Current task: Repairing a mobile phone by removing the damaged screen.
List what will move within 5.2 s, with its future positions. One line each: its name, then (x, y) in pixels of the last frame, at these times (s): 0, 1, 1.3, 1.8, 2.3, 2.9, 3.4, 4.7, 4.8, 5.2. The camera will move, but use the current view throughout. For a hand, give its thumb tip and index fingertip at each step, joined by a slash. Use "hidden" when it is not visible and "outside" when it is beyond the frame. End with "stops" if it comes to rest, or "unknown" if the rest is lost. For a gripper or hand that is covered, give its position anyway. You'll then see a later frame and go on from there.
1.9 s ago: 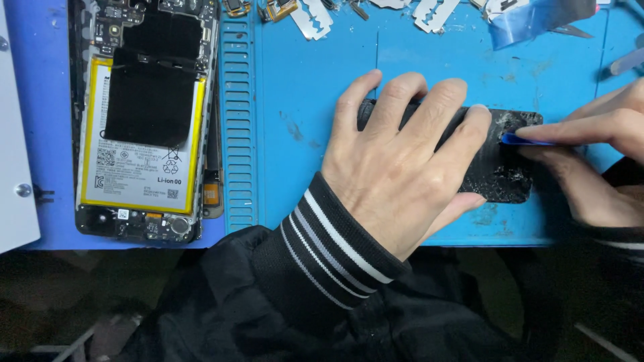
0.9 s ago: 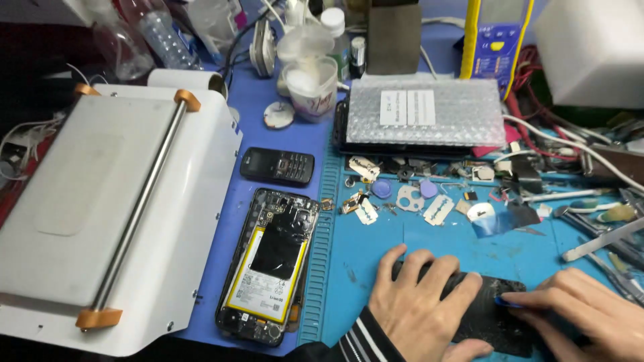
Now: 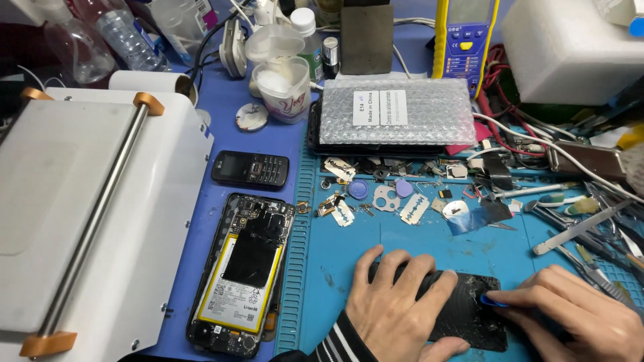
blue plastic pry pick: (494, 302) (506, 310) (504, 311) (502, 311) (506, 306) (524, 309) (524, 305) (526, 305) (531, 308) (524, 303)
right hand: (515, 317)/(493, 300) (518, 323)/(508, 304) (519, 327)/(509, 307) (517, 326)/(505, 306) (512, 314)/(511, 304) (540, 318)/(519, 304) (542, 315)/(520, 301) (544, 315)/(521, 301) (554, 320)/(526, 299) (546, 316)/(521, 300)

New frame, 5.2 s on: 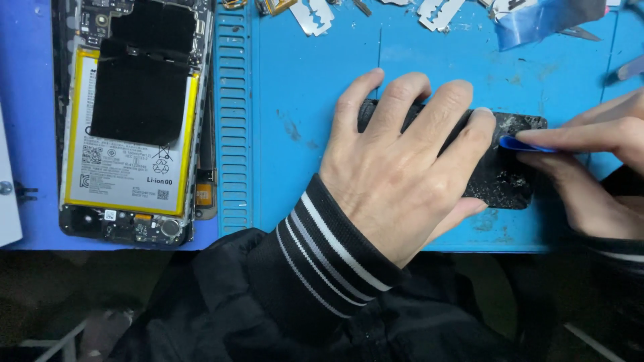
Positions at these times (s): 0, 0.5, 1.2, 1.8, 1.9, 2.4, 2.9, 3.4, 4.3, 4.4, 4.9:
blue plastic pry pick: (523, 145) (517, 144) (521, 141) (522, 143) (520, 144) (521, 152) (545, 169) (548, 167) (530, 156) (530, 157) (533, 153)
left hand: (479, 198)/(479, 115) (475, 197)/(474, 112) (476, 196)/(475, 114) (477, 197)/(476, 112) (476, 196)/(475, 114) (475, 203)/(481, 118) (480, 199)/(484, 118) (484, 203)/(485, 120) (487, 209)/(481, 113) (488, 211)/(481, 112) (478, 192)/(482, 114)
right hand: (545, 158)/(522, 141) (533, 155)/(521, 139) (538, 153)/(519, 135) (545, 160)/(522, 138) (539, 156)/(519, 139) (532, 162)/(537, 139) (553, 182)/(537, 162) (570, 174)/(546, 149) (534, 163)/(536, 153) (533, 165)/(535, 153) (538, 164)/(544, 155)

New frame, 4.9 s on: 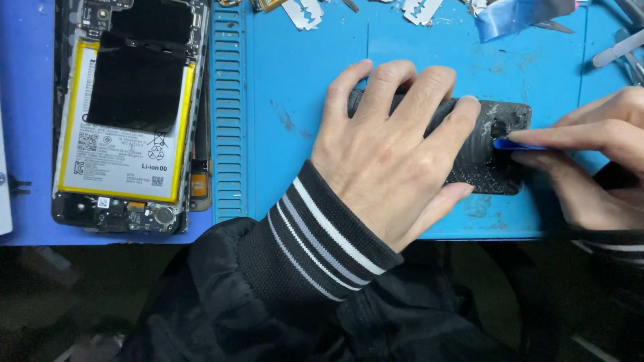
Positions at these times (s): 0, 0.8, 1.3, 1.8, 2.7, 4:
right hand: (523, 157)/(527, 147) (523, 162)/(534, 148) (542, 165)/(518, 147) (542, 161)/(521, 145) (513, 160)/(526, 151) (524, 162)/(527, 141)

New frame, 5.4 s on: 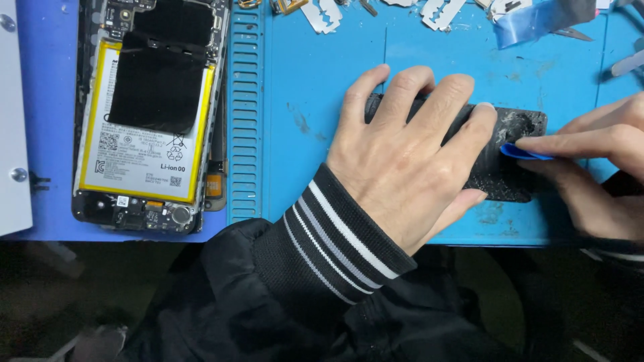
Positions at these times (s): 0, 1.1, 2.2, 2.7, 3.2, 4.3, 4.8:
blue plastic pry pick: (524, 153) (539, 153) (526, 145) (523, 146) (519, 148) (539, 156) (541, 155)
right hand: (532, 162)/(534, 139) (562, 165)/(537, 143) (528, 155)/(540, 138) (527, 156)/(534, 140) (523, 159)/(528, 144) (537, 166)/(543, 148) (536, 163)/(545, 149)

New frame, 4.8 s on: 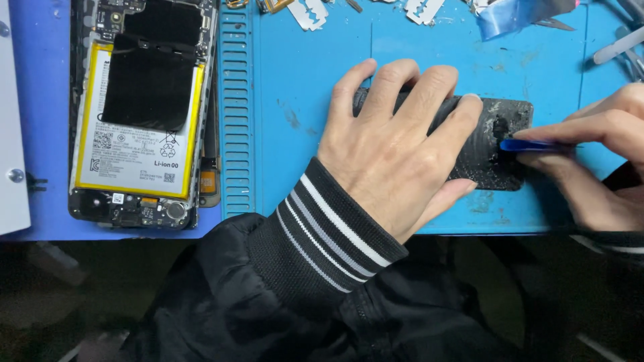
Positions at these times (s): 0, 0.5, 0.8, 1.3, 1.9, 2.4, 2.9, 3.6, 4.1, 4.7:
blue plastic pry pick: (529, 147) (529, 156) (524, 151) (505, 136) (505, 149) (506, 150) (559, 162) (529, 157) (533, 158) (545, 154)
left hand: (467, 174)/(463, 101) (469, 176)/(463, 103) (466, 175)/(463, 99) (485, 177)/(503, 79) (485, 188)/(494, 93) (483, 189)/(497, 93) (467, 183)/(470, 101) (468, 174)/(464, 102) (467, 158)/(457, 104) (469, 160)/(455, 103)
right hand: (525, 155)/(532, 141) (526, 170)/(529, 151) (518, 163)/(528, 149) (519, 156)/(502, 131) (514, 164)/(497, 144) (515, 167)/(504, 140) (570, 183)/(573, 131) (532, 169)/(536, 152) (537, 169)/(538, 152) (555, 165)/(533, 146)

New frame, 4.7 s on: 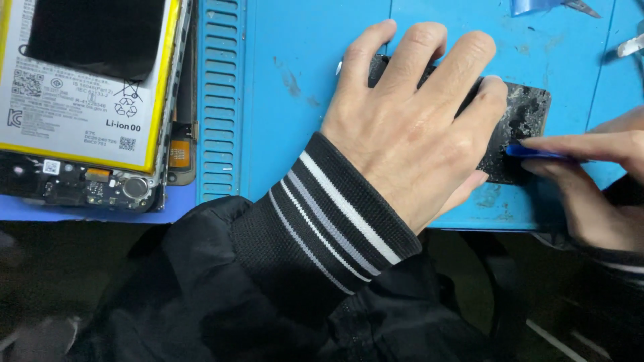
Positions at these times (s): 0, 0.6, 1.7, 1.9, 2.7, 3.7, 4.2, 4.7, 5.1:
left hand: (479, 150)/(480, 84) (474, 147)/(476, 85) (478, 149)/(481, 85) (477, 148)/(479, 84) (476, 155)/(479, 89) (475, 158)/(476, 91) (478, 169)/(486, 91) (477, 161)/(483, 90) (477, 161)/(481, 92)
right hand: (544, 164)/(525, 143) (539, 163)/(514, 143) (548, 166)/(532, 145) (537, 167)/(520, 144) (535, 167)/(523, 153) (530, 167)/(517, 154) (527, 168)/(531, 147) (536, 158)/(527, 143) (546, 167)/(530, 143)

